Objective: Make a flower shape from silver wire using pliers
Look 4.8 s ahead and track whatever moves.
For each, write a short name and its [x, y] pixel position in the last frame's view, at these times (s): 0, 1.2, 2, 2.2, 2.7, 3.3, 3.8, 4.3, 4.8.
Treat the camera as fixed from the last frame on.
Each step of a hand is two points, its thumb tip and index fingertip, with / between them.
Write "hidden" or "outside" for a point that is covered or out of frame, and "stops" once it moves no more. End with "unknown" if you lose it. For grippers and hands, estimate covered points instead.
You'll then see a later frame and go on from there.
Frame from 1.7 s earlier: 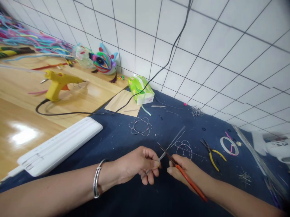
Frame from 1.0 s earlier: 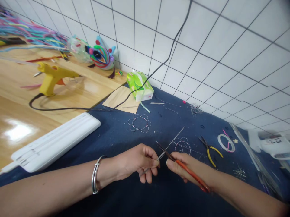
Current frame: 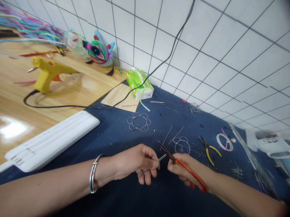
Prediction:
red-handled scissors: [183, 168] [173, 185] stops
bundle of silver wires: [161, 158] [167, 137] [162, 126] [162, 126] [160, 124] [167, 136] [162, 136] [162, 137] [163, 140]
short silver wire piece: [168, 135] [168, 135] [168, 135] [168, 135] [165, 140] hidden hidden hidden hidden
short silver wire piece: [177, 134] [177, 134] [173, 138] [168, 142] [164, 139] hidden hidden hidden hidden
short silver wire piece: hidden [201, 144] [176, 138] [171, 140] [166, 139] hidden hidden hidden hidden
left hand: [160, 164]/[160, 167] [167, 141]/[165, 143] [167, 128]/[165, 129] [167, 127]/[165, 129] [165, 126]/[163, 128] [170, 136]/[170, 139] [163, 139]/[165, 139] [163, 144]/[166, 145] [165, 145]/[166, 146]
right hand: [170, 167]/[172, 171] [221, 149]/[213, 145] [183, 133]/[183, 135] [177, 133]/[177, 134] [173, 129]/[174, 131] [176, 135]/[174, 136] [179, 133]/[179, 117] [177, 141]/[169, 128] [168, 140]/[164, 139]

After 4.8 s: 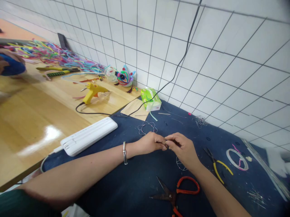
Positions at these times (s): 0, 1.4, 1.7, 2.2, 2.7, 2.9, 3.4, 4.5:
red-handled scissors: [175, 195] [175, 195] [175, 195] [174, 205] [187, 201] [200, 206] [188, 178] [185, 174]
bundle of silver wires: [164, 143] [166, 143] [170, 139] [174, 146] [173, 142] [174, 142] [176, 156] [172, 151]
left hand: [166, 148]/[167, 150] [167, 146]/[168, 149] [168, 144]/[169, 146] [170, 151]/[172, 156] [170, 150]/[172, 151] [171, 151]/[173, 153] [173, 161]/[178, 164] [169, 157]/[178, 161]
right hand: [168, 142]/[165, 141] [169, 141]/[167, 144] [180, 185]/[180, 167] outside/[175, 191] outside/[186, 192] [198, 214]/[192, 195] [183, 177]/[187, 162] [179, 176]/[185, 159]

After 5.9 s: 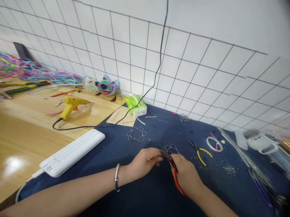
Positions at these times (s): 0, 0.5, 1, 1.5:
red-handled scissors: [174, 169] outside outside outside
bundle of silver wires: [162, 153] [211, 185] [265, 198] [264, 196]
left hand: [161, 158]/[164, 163] [203, 191]/[206, 200] [258, 197]/[253, 205] [259, 201]/[258, 205]
right hand: [177, 165]/[171, 162] [219, 214]/[218, 214] outside [262, 215]/outside

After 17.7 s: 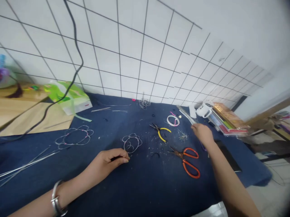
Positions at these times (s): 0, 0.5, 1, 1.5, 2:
long silver wire: [121, 151] [101, 120] [101, 124] [86, 144] [97, 121]
long silver wire: [121, 151] [101, 120] [101, 124] [86, 144] [97, 121]
long silver wire: hidden hidden [214, 118] [101, 120] [81, 105]
left hand: [127, 159]/[129, 161] [128, 158]/[128, 157] [118, 146]/[120, 147] [84, 153]/[88, 153] [82, 159]/[85, 159]
right hand: [192, 128]/[191, 129] [211, 131]/[213, 130] [217, 123]/[217, 126] [108, 145]/[106, 146] [92, 146]/[92, 147]

